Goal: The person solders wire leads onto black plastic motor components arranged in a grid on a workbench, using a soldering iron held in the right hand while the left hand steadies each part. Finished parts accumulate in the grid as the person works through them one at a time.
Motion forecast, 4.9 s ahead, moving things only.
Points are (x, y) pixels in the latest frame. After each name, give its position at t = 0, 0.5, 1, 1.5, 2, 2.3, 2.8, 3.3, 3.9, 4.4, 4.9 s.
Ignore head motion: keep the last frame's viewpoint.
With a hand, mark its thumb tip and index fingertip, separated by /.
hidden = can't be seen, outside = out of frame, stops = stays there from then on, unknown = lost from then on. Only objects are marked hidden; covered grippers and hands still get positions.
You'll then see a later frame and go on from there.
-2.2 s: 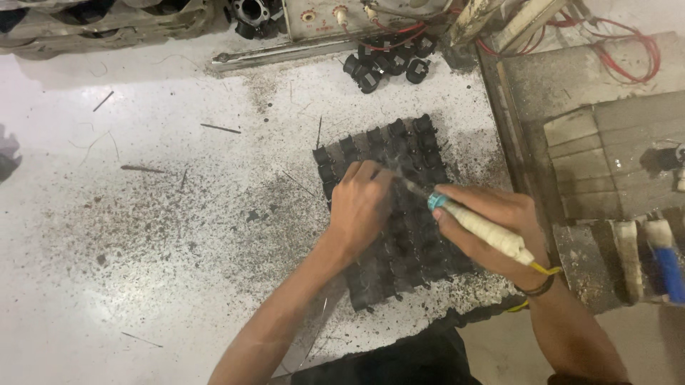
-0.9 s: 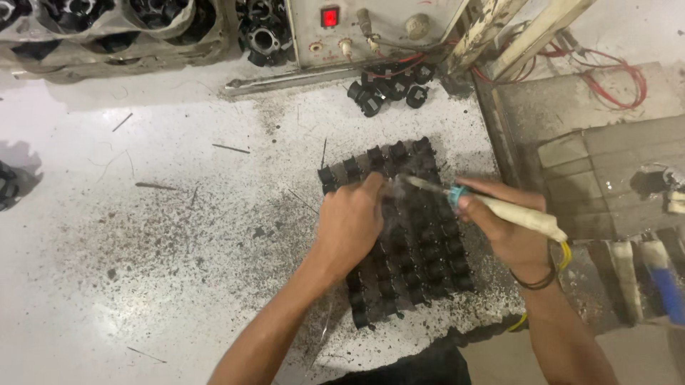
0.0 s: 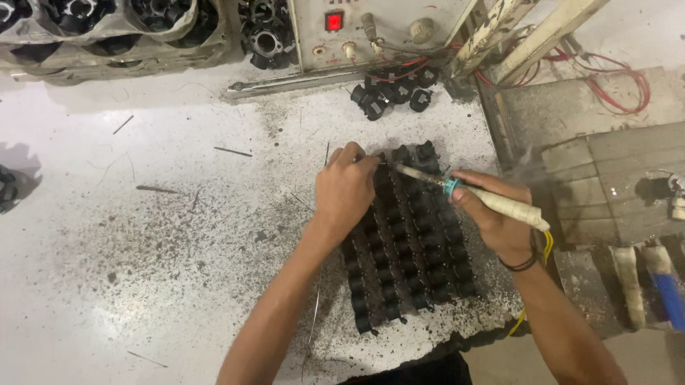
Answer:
soldering iron with cream handle and teal collar: (471, 194) (463, 193) (459, 205) (440, 195) (459, 201) (451, 216) (440, 211) (457, 234) (446, 238) (464, 260) (455, 260)
thin solder wire: (379, 161) (387, 164) (350, 168) (360, 171) (340, 167) (358, 187) (367, 188) (358, 201) (372, 205) (366, 220) (372, 224)
left hand: (369, 165)/(374, 161) (378, 174)/(384, 167) (332, 178)/(344, 163) (346, 186)/(353, 180) (334, 180)/(340, 172) (345, 199)/(352, 187) (356, 201)/(362, 193) (338, 210)/(351, 199) (360, 218)/(366, 211) (348, 233)/(358, 219) (362, 235)/(366, 226)
right hand: (457, 192)/(456, 171) (445, 189)/(446, 169) (447, 199)/(446, 179) (423, 193)/(422, 174) (440, 199)/(438, 179) (436, 212)/(436, 192) (421, 209)/(423, 189) (442, 229)/(443, 208) (430, 234)/(431, 211) (449, 253)/(450, 232) (437, 256)/(438, 235)

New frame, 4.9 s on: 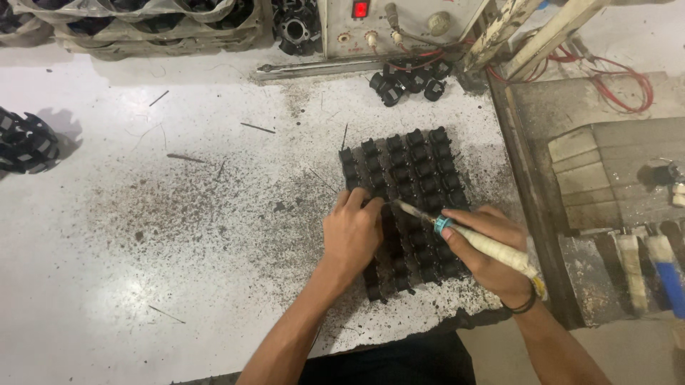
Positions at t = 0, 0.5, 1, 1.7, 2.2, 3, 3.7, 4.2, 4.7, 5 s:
soldering iron with cream handle and teal collar: (463, 234) (458, 237) (475, 259) (454, 260) (484, 283) (473, 277) (483, 303) (489, 303) (493, 331) (485, 328)
thin solder wire: (384, 202) (390, 199) (387, 213) (395, 215) (389, 229) (394, 230) (400, 252) (395, 247) (400, 271) (404, 268)
left hand: (374, 213)/(378, 204) (378, 211)/(384, 201) (374, 222)/(380, 210) (383, 231)/(390, 218) (376, 241)/(383, 227) (383, 238)/(386, 234) (390, 263)/(396, 250) (389, 251)/(387, 247) (388, 281)/(394, 268) (395, 282)/(400, 272)
right hand: (447, 230)/(449, 210) (440, 231)/(442, 210) (460, 254)/(463, 231) (437, 258)/(438, 236) (470, 275)/(472, 253) (457, 273)/(459, 249) (464, 294)/(466, 272) (465, 294)/(467, 272) (476, 322)/(479, 298) (464, 318)/(469, 296)

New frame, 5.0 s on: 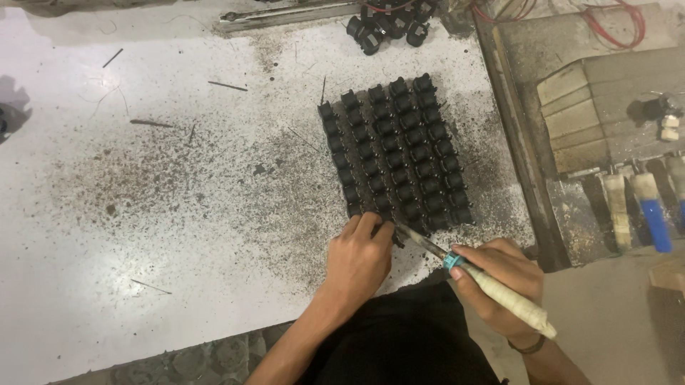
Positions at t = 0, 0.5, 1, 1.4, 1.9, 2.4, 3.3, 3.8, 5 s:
soldering iron with cream handle and teal collar: (474, 275) (486, 271) (486, 302) (481, 300) (479, 304) (505, 279) (517, 301) (499, 304) (496, 291)
thin solder wire: (393, 225) (385, 220) (390, 246) (391, 245) (397, 243) (367, 264) (307, 305) (306, 304) (319, 286)
small black plastic coil bobbin: (395, 237) (395, 237) (395, 237) (395, 237) (395, 237) (395, 237) (387, 238) (399, 244) (414, 236)
left hand: (384, 239)/(388, 229) (377, 227)/(377, 220) (381, 255)/(386, 246) (384, 253)/(387, 244) (390, 260)/(393, 248) (319, 267)/(326, 254) (384, 262)/(383, 247) (390, 258)/(391, 245) (393, 242)/(398, 234)
right hand: (454, 267)/(458, 245) (464, 264)/(466, 245) (469, 297)/(472, 272) (463, 292)/(466, 270) (455, 290)/(457, 269) (487, 276)/(485, 254) (508, 295)/(510, 273) (488, 301)/(487, 274) (489, 294)/(485, 268)

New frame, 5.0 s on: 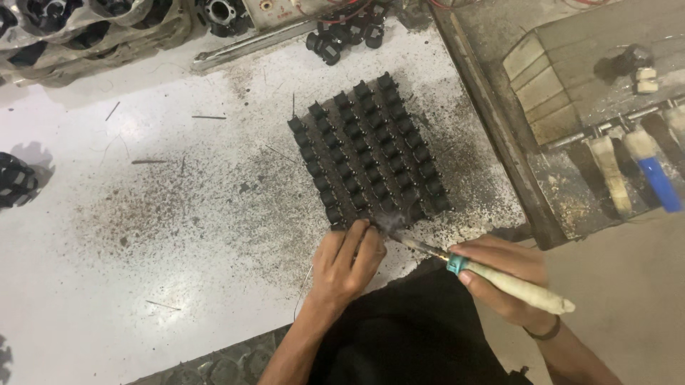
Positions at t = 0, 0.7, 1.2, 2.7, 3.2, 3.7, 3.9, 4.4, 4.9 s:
soldering iron with cream handle and teal collar: (479, 273) (497, 268) (476, 236) hidden hidden (477, 145) (518, 186) (533, 193) (420, 188)
thin solder wire: (304, 288) hidden hidden hidden hidden hidden (88, 304) (259, 102) (334, 181)
small black plastic coil bobbin: (375, 229) (336, 247) (234, 256) outside outside outside hidden hidden hidden
small black plastic coil bobbin: (316, 42) (316, 42) (316, 42) (316, 42) (316, 42) (316, 42) (316, 42) (304, 38) (341, 189)
left hand: (373, 237)/(372, 229) (343, 258)/(322, 246) (249, 257)/(228, 249) outside outside (28, 360)/(20, 350) (107, 201)/(124, 198) (321, 30)/(307, 6) (334, 187)/(343, 188)
right hand: (473, 277)/(466, 251) (483, 267)/(484, 240) (466, 234)/(464, 210) unknown

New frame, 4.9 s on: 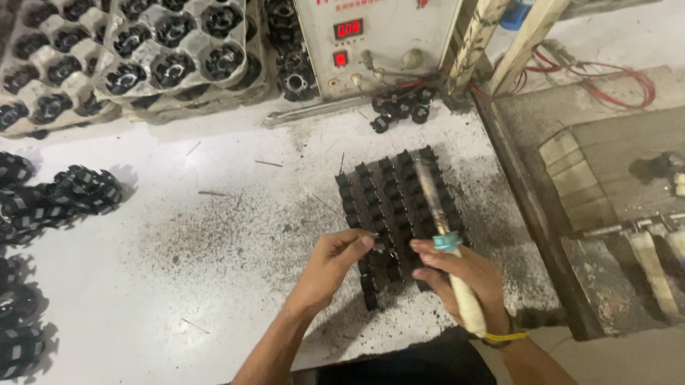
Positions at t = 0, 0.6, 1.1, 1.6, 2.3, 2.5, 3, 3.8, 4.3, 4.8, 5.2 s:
soldering iron with cream handle and teal collar: (451, 255) (436, 318) (477, 310) (506, 355) (502, 355) (498, 356) (488, 355) (474, 370) (450, 372) (476, 348) (463, 345)
thin solder wire: (369, 235) (393, 276) (390, 288) (399, 295) (404, 296) (406, 297) (410, 297) (378, 310) (382, 307) (369, 289) (379, 293)
small black plastic coil bobbin: (375, 244) (396, 305) (394, 287) stops
left hand: (368, 240)/(376, 243) (380, 287)/(386, 273) (384, 302)/(387, 286) (383, 309)/(393, 291) (395, 308)/(401, 295) (398, 310)/(403, 296) (401, 312)/(408, 297) (367, 322)/(373, 311) (378, 317)/(379, 308) (348, 309)/(362, 286) (362, 305)/(373, 290)
right hand: (424, 274)/(427, 256) (411, 321)/(422, 315) (457, 339)/(456, 304) (489, 352)/(491, 327) (481, 348)/(485, 324) (475, 347)/(480, 324) (467, 345)/(472, 323) (456, 361)/(457, 339) (427, 354)/(427, 330) (457, 337)/(461, 315) (444, 333)/(447, 312)

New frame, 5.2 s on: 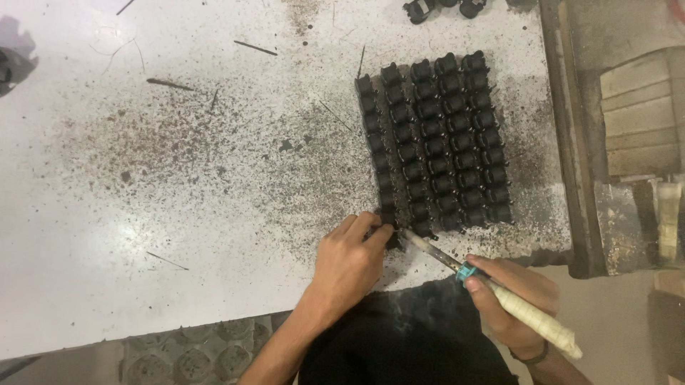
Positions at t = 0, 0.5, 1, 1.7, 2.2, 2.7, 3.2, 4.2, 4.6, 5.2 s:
soldering iron with cream handle and teal collar: (490, 289) (473, 306) (493, 266) (481, 269) (476, 266) (485, 238) (474, 244) (490, 236) (484, 216) (468, 214)
thin solder wire: (394, 229) (396, 225) (389, 208) (394, 208) (394, 206) (386, 180) (390, 188) (384, 191) (384, 168) (389, 167)
left hand: (372, 241)/(387, 225) (386, 238)/(392, 229) (363, 215)/(383, 198) (379, 223)/(386, 208) (388, 213)/(391, 206) (364, 193)/(381, 173) (374, 201)/(384, 188) (368, 200)/(379, 192) (368, 175)/(378, 165) (379, 181)/(385, 167)
right hand: (469, 276)/(474, 255) (447, 287)/(454, 264) (477, 257)/(483, 235) (455, 252)/(462, 233) (450, 252)/(457, 230) (466, 228)/(472, 209) (453, 231)/(459, 212) (465, 222)/(466, 202) (467, 207)/(470, 188) (442, 202)/(447, 182)

